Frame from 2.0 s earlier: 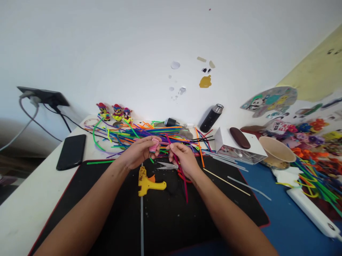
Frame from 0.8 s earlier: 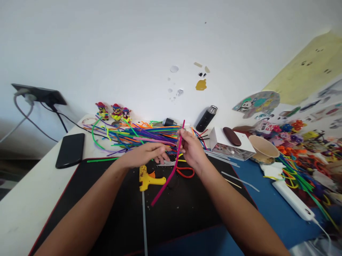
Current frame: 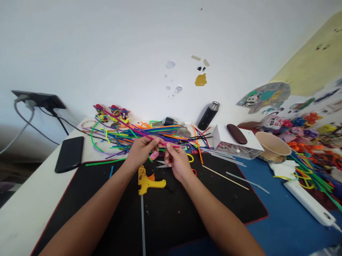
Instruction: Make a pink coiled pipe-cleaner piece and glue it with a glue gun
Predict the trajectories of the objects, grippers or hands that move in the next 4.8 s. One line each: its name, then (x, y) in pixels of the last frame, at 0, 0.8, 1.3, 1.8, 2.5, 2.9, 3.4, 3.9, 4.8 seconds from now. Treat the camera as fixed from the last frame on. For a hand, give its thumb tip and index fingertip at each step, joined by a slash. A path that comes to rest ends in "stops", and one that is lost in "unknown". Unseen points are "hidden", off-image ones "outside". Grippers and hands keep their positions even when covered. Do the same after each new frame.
long magenta pipe cleaner: (140, 132) (140, 130) (139, 138) (151, 137) (147, 135) (142, 129) (143, 122) (136, 126) (145, 127)
left hand: (162, 139)/(162, 144) (162, 138)/(160, 144) (167, 142)/(166, 141) (169, 142)/(167, 147) (166, 141)/(165, 147) (162, 138)/(160, 144) (164, 143)/(159, 150) (160, 137)/(158, 142) (162, 138)/(159, 146)
right hand: (167, 143)/(167, 151) (175, 137)/(174, 142) (175, 139)/(174, 145) (174, 140)/(173, 144) (174, 140)/(173, 144) (167, 146)/(166, 150) (160, 154)/(158, 158) (167, 144)/(167, 149) (165, 146)/(165, 151)

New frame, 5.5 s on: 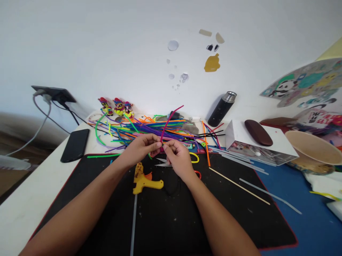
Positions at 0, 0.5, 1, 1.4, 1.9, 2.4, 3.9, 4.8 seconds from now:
long magenta pipe cleaner: (167, 122) (161, 113) (166, 112) (161, 109) (145, 112) (155, 109) (148, 111) (140, 117)

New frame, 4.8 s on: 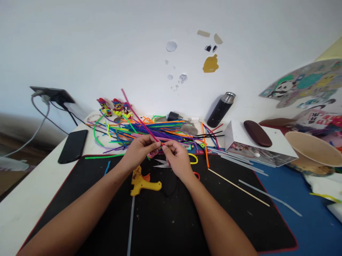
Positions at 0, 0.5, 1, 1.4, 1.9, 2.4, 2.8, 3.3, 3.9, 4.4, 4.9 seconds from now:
long magenta pipe cleaner: (138, 118) (130, 124) (163, 108) (152, 111) (150, 113) (151, 116) (149, 116) (143, 117) (140, 119) (136, 124) (135, 125)
left hand: (164, 144)/(158, 148) (164, 146)/(160, 147) (161, 147)/(157, 152) (163, 147)/(157, 151) (123, 118)/(119, 119) (70, 137)/(72, 145) (90, 148)/(73, 148) (89, 141)/(75, 140) (79, 139)/(67, 138) (60, 151)/(64, 151) (89, 134)/(84, 131)
right hand: (163, 146)/(163, 148) (164, 147)/(165, 150) (161, 151)/(161, 154) (160, 148)/(160, 153) (161, 148)/(160, 152) (161, 149)/(160, 152) (160, 151)/(159, 154) (159, 152)/(157, 156) (157, 153)/(155, 156) stops

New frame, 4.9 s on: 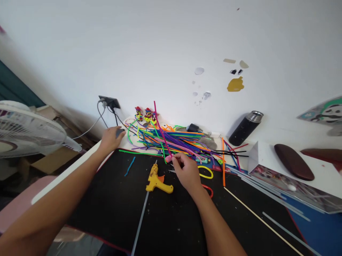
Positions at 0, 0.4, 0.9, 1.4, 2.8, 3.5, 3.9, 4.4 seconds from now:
long magenta pipe cleaner: (160, 129) (172, 125) (180, 114) (167, 125) (161, 127) (168, 123) (173, 120) (172, 126)
left hand: (126, 132)/(123, 129) (175, 145)/(175, 145) (188, 144)/(181, 146) (188, 142)/(184, 144) (188, 144)/(183, 145) (187, 145)/(182, 150) stops
right hand: (173, 157)/(171, 160) (178, 154)/(177, 158) (186, 151)/(184, 154) (189, 146)/(189, 150) (190, 146)/(188, 149) (188, 148)/(186, 152) (185, 149)/(184, 153) (188, 147)/(187, 151)

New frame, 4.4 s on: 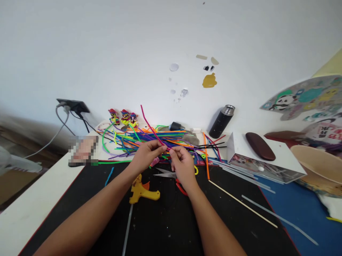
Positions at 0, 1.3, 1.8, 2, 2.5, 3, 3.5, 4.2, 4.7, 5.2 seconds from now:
long magenta pipe cleaner: (151, 129) (147, 118) (148, 125) (143, 130) (148, 118) (154, 120) (131, 130) (136, 133) (133, 131) (150, 127)
left hand: (170, 148)/(165, 153) (170, 149)/(165, 153) (170, 149)/(166, 152) (169, 150)/(165, 152) stops

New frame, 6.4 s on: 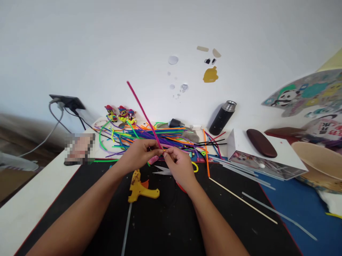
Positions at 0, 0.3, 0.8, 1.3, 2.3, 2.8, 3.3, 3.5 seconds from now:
long magenta pipe cleaner: (144, 114) (147, 121) (135, 126) (140, 128) (146, 121) (156, 116) (144, 134) (142, 131)
left hand: (163, 151)/(159, 155) (165, 148)/(159, 152) (167, 149)/(164, 150) (167, 149)/(164, 150) (164, 150)/(160, 153) (164, 148)/(158, 152) (168, 150)/(165, 150) (168, 150)/(164, 149)
right hand: (164, 154)/(164, 158) (165, 151)/(164, 153) (167, 148)/(167, 150) (168, 148)/(168, 151) (165, 152)/(164, 157) (163, 152)/(162, 155) (166, 149)/(165, 151) (166, 149)/(165, 151)

